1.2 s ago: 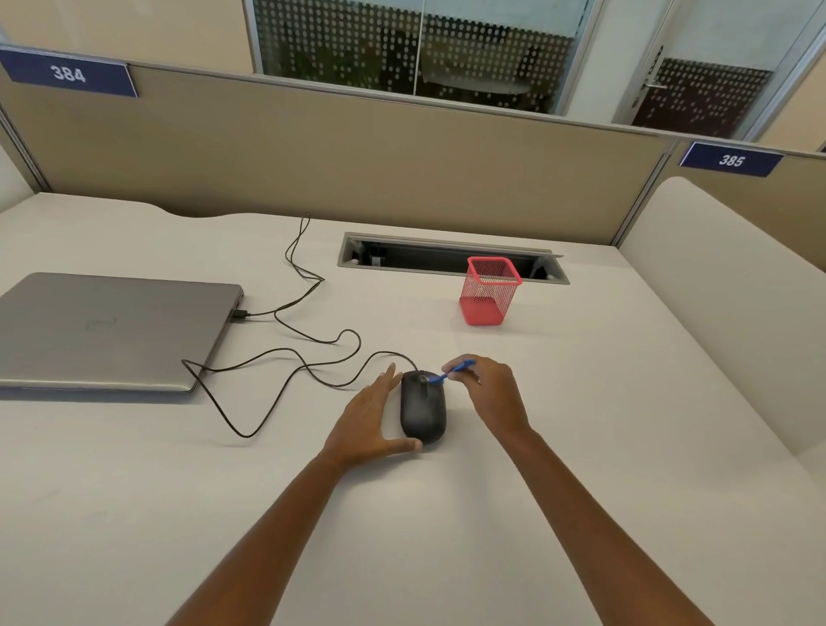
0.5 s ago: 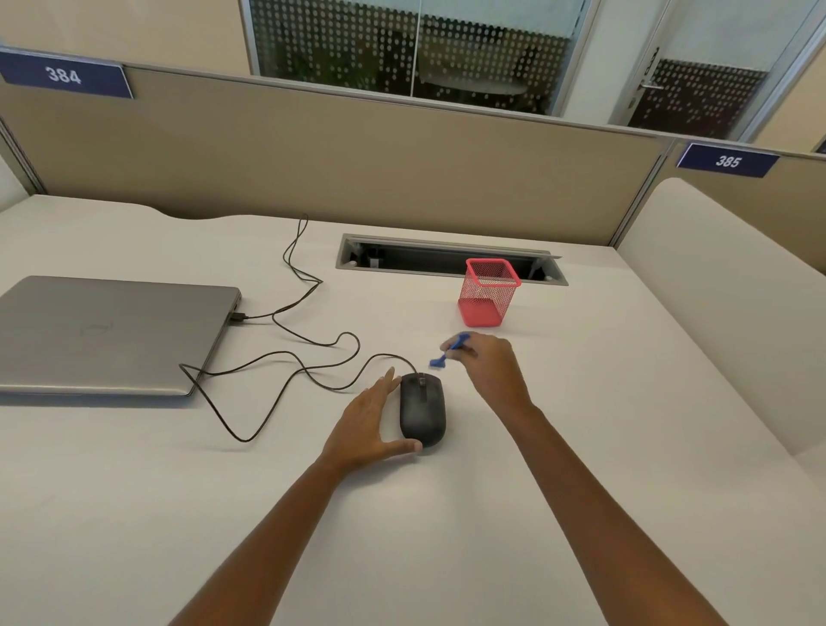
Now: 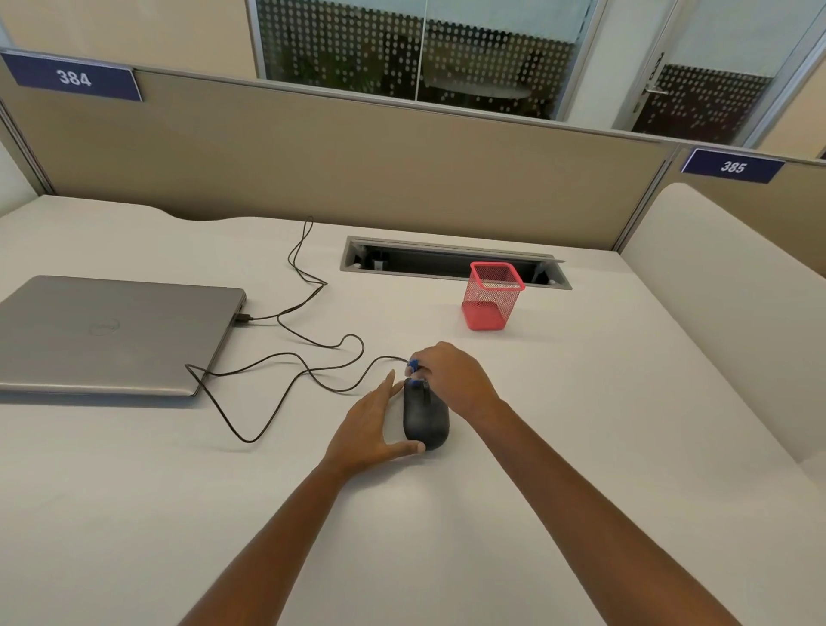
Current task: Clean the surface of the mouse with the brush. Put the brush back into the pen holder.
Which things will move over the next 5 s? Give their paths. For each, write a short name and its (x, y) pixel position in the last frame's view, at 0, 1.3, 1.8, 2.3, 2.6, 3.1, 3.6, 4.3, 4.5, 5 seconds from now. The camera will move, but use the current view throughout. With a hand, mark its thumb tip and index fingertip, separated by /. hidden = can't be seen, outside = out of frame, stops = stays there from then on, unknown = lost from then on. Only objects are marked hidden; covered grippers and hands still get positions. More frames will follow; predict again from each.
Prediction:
small blue cleaning brush: (414, 368) (451, 401) (452, 381) (447, 485) (442, 488) (495, 474) (561, 360) (518, 264) (503, 277) (491, 300)
left hand: (429, 445)/(396, 369) (426, 448)/(395, 372) (426, 448)/(398, 375) (408, 415)/(403, 382) (402, 408)/(397, 383) (373, 401)/(386, 386) (395, 375)/(387, 389) (428, 328)/(411, 301) (427, 328)/(414, 308) (423, 332)/(414, 315)
right hand: (413, 374)/(408, 367) (457, 398)/(446, 401) (456, 381)/(448, 380) (446, 486)/(441, 487) (438, 489)/(432, 489) (494, 467)/(485, 466) (567, 356)/(590, 341) (531, 257)/(534, 254) (514, 270)/(518, 263) (509, 271)/(507, 273)

